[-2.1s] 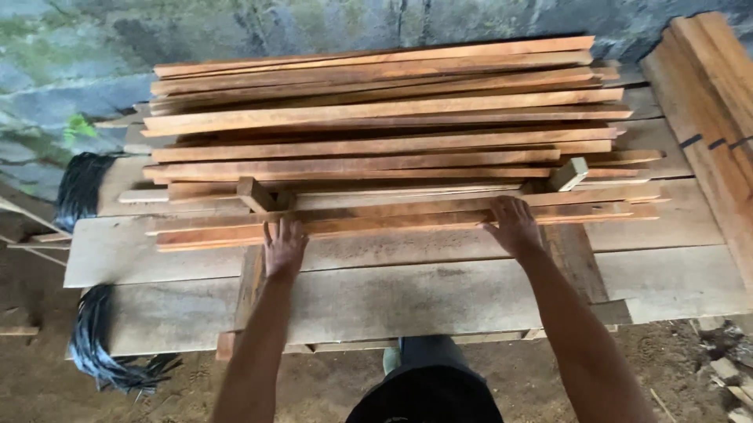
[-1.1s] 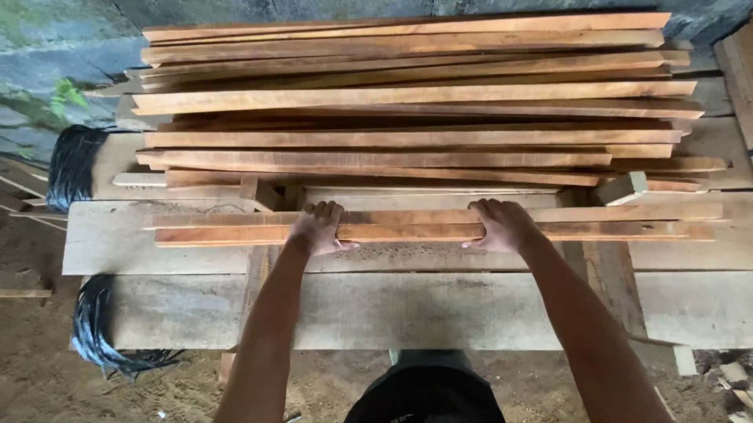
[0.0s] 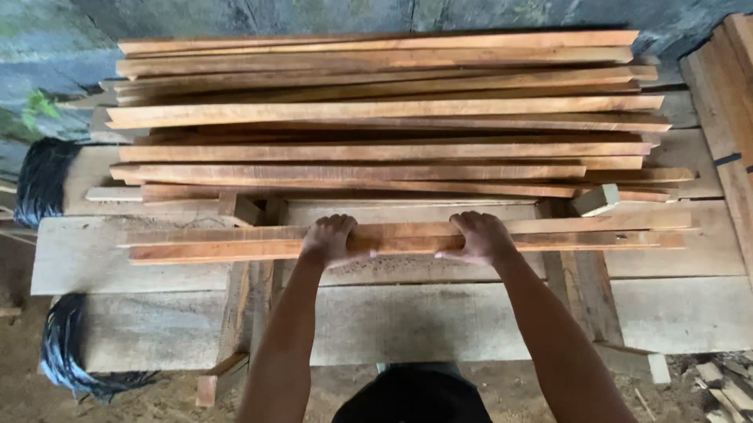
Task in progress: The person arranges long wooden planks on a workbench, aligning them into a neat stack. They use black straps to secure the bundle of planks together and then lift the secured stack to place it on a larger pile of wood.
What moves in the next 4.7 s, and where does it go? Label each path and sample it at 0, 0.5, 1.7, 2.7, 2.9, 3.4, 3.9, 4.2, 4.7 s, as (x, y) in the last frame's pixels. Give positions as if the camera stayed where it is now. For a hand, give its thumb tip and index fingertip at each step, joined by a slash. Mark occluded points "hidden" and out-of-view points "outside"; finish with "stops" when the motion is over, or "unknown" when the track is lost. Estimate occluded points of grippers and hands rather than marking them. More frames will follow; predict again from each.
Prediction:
long tan wooden plank: hidden hidden hidden hidden hidden hidden hidden (397, 116) (379, 125)
pale yellow wooden plank: (386, 109) (386, 109) (386, 109) (386, 109) (386, 109) (386, 109) (386, 109) (365, 96) (366, 102)
left hand: (373, 259)/(351, 228) (358, 222)/(352, 224) (351, 211)/(345, 222) (349, 211)/(343, 220) (350, 211)/(344, 222) (345, 204)/(336, 207) (304, 124)/(294, 100) (297, 135)/(288, 111) (270, 133)/(264, 121)
right hand: (438, 258)/(454, 218) (437, 218)/(463, 236) (449, 211)/(462, 226) (448, 209)/(461, 223) (450, 208)/(461, 220) (454, 193)/(455, 191) (458, 137)/(470, 108) (464, 115)/(481, 83) (471, 128)/(480, 120)

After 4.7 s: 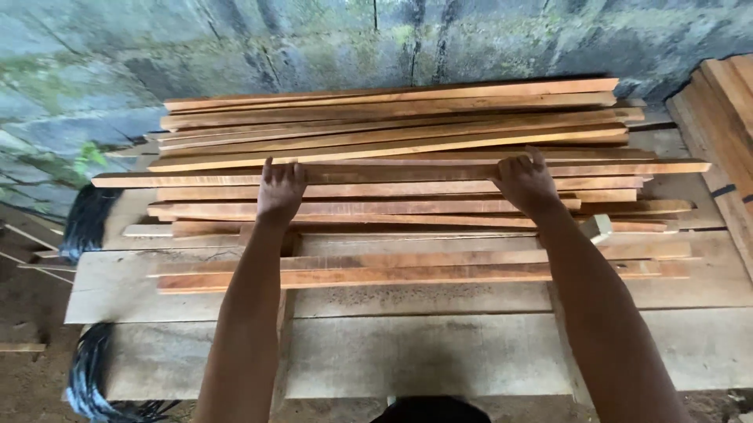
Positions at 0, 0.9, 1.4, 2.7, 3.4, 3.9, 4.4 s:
long tan wooden plank: (402, 173) (422, 263) (417, 290) (413, 302) (422, 293) (424, 286) (420, 284)
left hand: (299, 177)/(294, 166) (306, 266)/(309, 258) (326, 310)/(308, 279) (336, 316)/(318, 294) (311, 315)/(327, 290) (316, 302)/(326, 285) (322, 298)/(326, 283)
right hand: (491, 178)/(499, 171) (518, 258)/(526, 243) (509, 297)/(515, 278) (492, 312)/(501, 291) (500, 300)/(501, 286) (501, 297)/(499, 285) (484, 298)/(497, 276)

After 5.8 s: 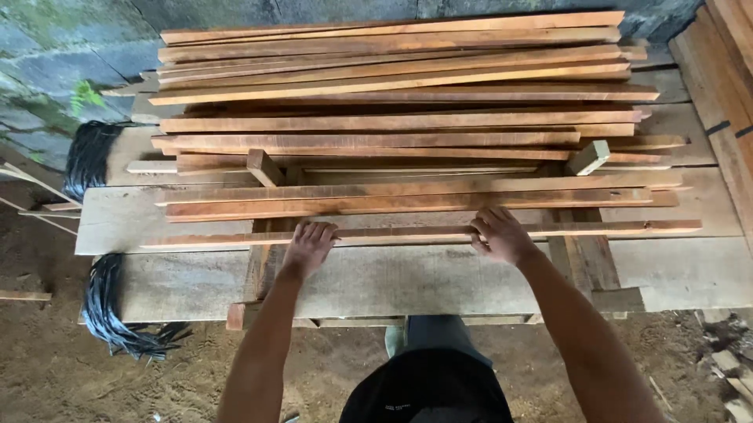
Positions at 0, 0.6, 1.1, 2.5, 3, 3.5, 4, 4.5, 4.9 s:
left hand: (335, 240)/(333, 228) (335, 239)/(331, 223) (361, 241)/(343, 188) (362, 215)/(344, 185) (358, 208)/(344, 186) (361, 208)/(338, 188) (346, 160)/(337, 160) (322, 107)/(313, 89) (322, 107)/(305, 91)
right hand: (473, 235)/(477, 224) (473, 233)/(474, 209) (454, 239)/(456, 178) (441, 213)/(456, 181) (442, 201)/(456, 184) (462, 187)/(459, 183) (456, 147)/(452, 136) (469, 94)/(476, 88) (458, 110)/(477, 89)

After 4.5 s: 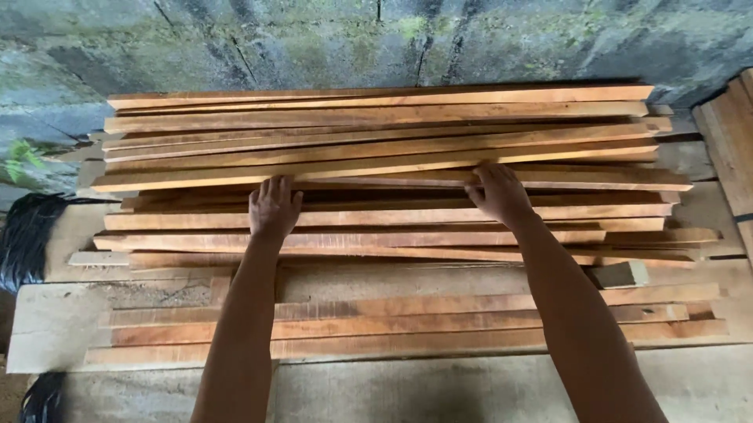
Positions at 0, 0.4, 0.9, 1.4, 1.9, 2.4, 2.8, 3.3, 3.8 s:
long orange-brown wooden plank: (408, 180) (423, 181) (448, 193) (406, 235) (402, 277) (411, 323) (399, 328) stops
pale yellow wooden plank: (376, 165) (369, 161) (367, 159) (367, 196) stops
left hand: (301, 194)/(289, 175) (300, 192)/(280, 174) (298, 192)/(289, 175) (289, 248)/(273, 229) (284, 296)/(263, 270) (305, 345)/(268, 316) (301, 348)/(278, 329) stops
right hand: (469, 182)/(475, 175) (456, 196)/(475, 173) (459, 200)/(483, 193) (473, 245)/(493, 225) (498, 279)/(510, 264) (495, 329)/(506, 300) (483, 333)/(489, 307) (480, 340)/(483, 317) (474, 333)/(483, 309)

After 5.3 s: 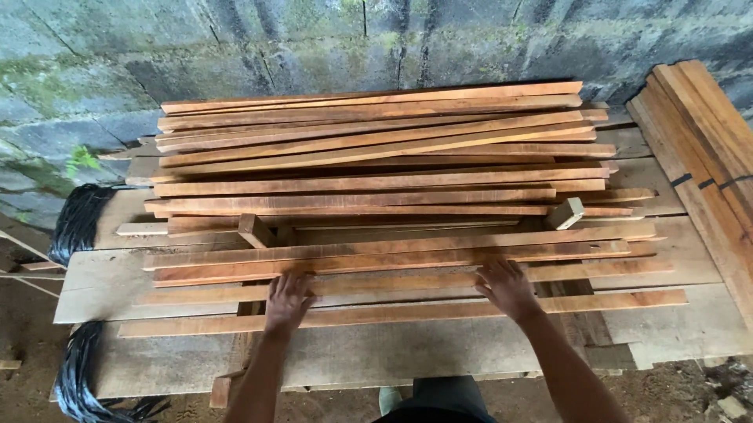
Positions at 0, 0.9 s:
left hand: (321, 300)/(313, 277) (314, 278)/(309, 267)
right hand: (472, 288)/(474, 270) (480, 273)/(483, 254)

